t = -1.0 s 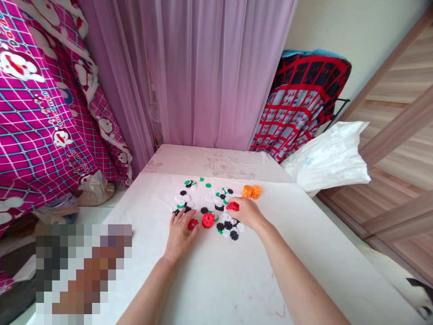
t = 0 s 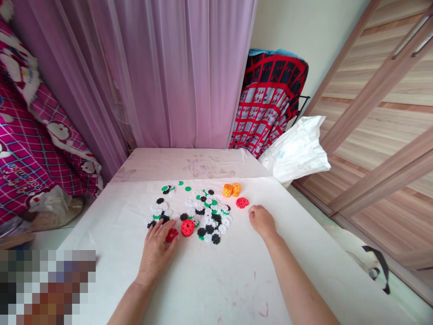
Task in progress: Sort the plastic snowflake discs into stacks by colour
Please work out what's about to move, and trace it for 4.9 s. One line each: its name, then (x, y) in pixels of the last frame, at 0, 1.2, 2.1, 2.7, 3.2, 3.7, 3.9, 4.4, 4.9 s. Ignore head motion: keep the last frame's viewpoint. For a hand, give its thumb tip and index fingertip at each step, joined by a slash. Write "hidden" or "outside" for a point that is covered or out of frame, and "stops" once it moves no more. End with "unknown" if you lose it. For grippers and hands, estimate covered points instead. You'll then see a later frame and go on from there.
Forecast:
stack of red snowflake discs: (187, 227) (187, 227) (188, 228) (188, 228) (189, 228) (188, 228) (195, 223) (237, 211) (236, 209)
left hand: (175, 235)/(176, 222) (175, 235)/(176, 223) (165, 231)/(170, 221) (162, 234)/(168, 226) (171, 238)/(172, 228) stops
right hand: (254, 213)/(250, 215) (247, 211)/(241, 206) (189, 236)/(191, 214) (188, 234)/(189, 213) (190, 234)/(190, 215) (189, 234)/(187, 218) (193, 231)/(195, 212) (233, 214)/(238, 204) (234, 213)/(240, 202)

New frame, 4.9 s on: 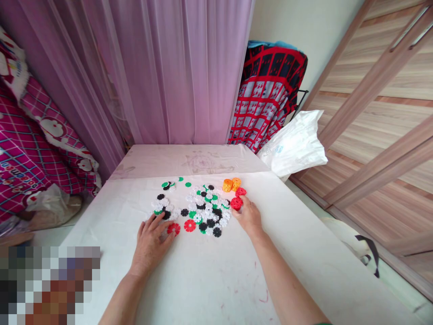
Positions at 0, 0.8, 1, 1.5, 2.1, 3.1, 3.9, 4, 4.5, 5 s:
stack of red snowflake discs: (236, 203) (231, 194) stops
red snowflake disc: (189, 226) (189, 226) (189, 226) (189, 226) (189, 226) (189, 226) (189, 226) (189, 226) (189, 221) (194, 215)
left hand: (172, 230)/(172, 223) (171, 231)/(172, 223) (171, 231)/(172, 224) (171, 231)/(172, 223) (171, 231)/(172, 224) (171, 231)/(171, 224) (171, 229)/(172, 223) (171, 230)/(171, 221) (160, 224)/(162, 218) (155, 223)/(159, 216)
right hand: (234, 207)/(239, 197) (236, 205)/(232, 201) (236, 205)/(232, 202) (227, 202)/(222, 197) (236, 202)/(231, 199) (245, 200)/(243, 195) (217, 212)/(214, 209) (196, 227)/(194, 217) (190, 233)/(187, 220) (198, 212)/(197, 217)

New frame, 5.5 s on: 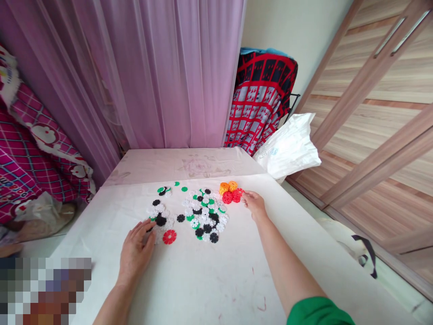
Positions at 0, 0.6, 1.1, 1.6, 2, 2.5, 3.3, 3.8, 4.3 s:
red snowflake disc: (169, 237) (169, 237) (169, 237) (171, 236) (193, 221) (231, 194) (227, 195) hidden hidden
pile of black, white and green discs: (199, 212) (199, 212) (199, 212) (199, 212) (199, 212) (199, 212) (199, 212) (199, 212) (188, 208)
left hand: (154, 231)/(155, 224) (154, 231)/(156, 225) (147, 233)/(155, 225) (142, 232)/(150, 224) (145, 232)/(151, 224) (148, 231)/(152, 224) (148, 231)/(151, 224) (166, 216)/(160, 207) (168, 191)/(164, 184)
right hand: (241, 191)/(243, 193) (239, 193)/(240, 195) (230, 202)/(229, 207) (170, 240)/(175, 233) (196, 221)/(193, 224) (230, 194)/(231, 194) (233, 201)/(232, 203) (195, 219)/(197, 206) (197, 198)/(198, 193)

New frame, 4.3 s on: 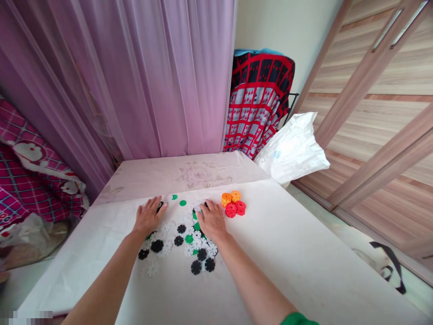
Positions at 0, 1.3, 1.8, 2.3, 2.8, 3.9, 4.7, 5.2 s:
left hand: (165, 205)/(161, 197) (188, 217)/(189, 208) (169, 236)/(169, 219) (190, 251)/(178, 229) (177, 276)/(169, 251) (173, 266)/(170, 248) (131, 267)/(142, 251) (138, 261)/(144, 249)
right hand: (197, 212)/(198, 206) (201, 214)/(199, 207) (191, 220)/(184, 213) (192, 244)/(191, 223) (203, 258)/(196, 247) (201, 238)/(200, 234) (188, 246)/(183, 244) (187, 247)/(184, 244)

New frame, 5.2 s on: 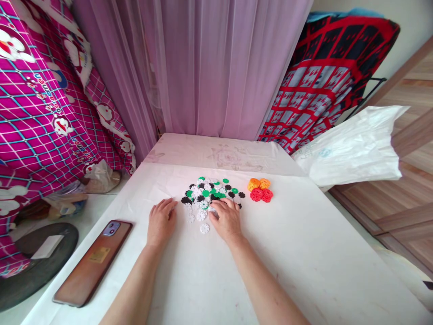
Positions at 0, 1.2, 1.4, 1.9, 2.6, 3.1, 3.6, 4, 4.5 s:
white snowflake disc: hidden hidden hidden hidden hidden (202, 215) (202, 214) (205, 214) (205, 226)
right hand: (211, 210)/(209, 207) (210, 223)/(207, 223) (207, 226)/(205, 229) (203, 232)/(204, 221) (204, 230)/(204, 223) (205, 224)/(206, 220) (201, 219)/(204, 213) (205, 218)/(207, 213) (206, 231)/(207, 224)

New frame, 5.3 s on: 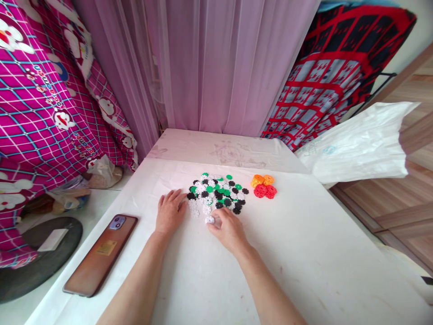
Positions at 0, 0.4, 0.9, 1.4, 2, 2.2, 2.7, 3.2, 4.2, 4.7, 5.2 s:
white snowflake disc: hidden hidden hidden hidden (247, 208) (245, 209) (229, 207) (210, 220) stops
left hand: (185, 201)/(188, 195) (184, 201)/(187, 195) (184, 201)/(187, 195) (184, 202)/(187, 195) (184, 202)/(187, 196) (184, 202)/(187, 196) (183, 202)/(187, 195) (177, 200)/(179, 193) stops
right hand: (212, 222)/(212, 216) (235, 207)/(232, 200) (245, 208)/(244, 202) (246, 207)/(249, 205) (244, 209)/(245, 205) (244, 211)/(244, 205) (229, 211)/(230, 205) (210, 223)/(209, 217) (233, 203)/(232, 198) stops

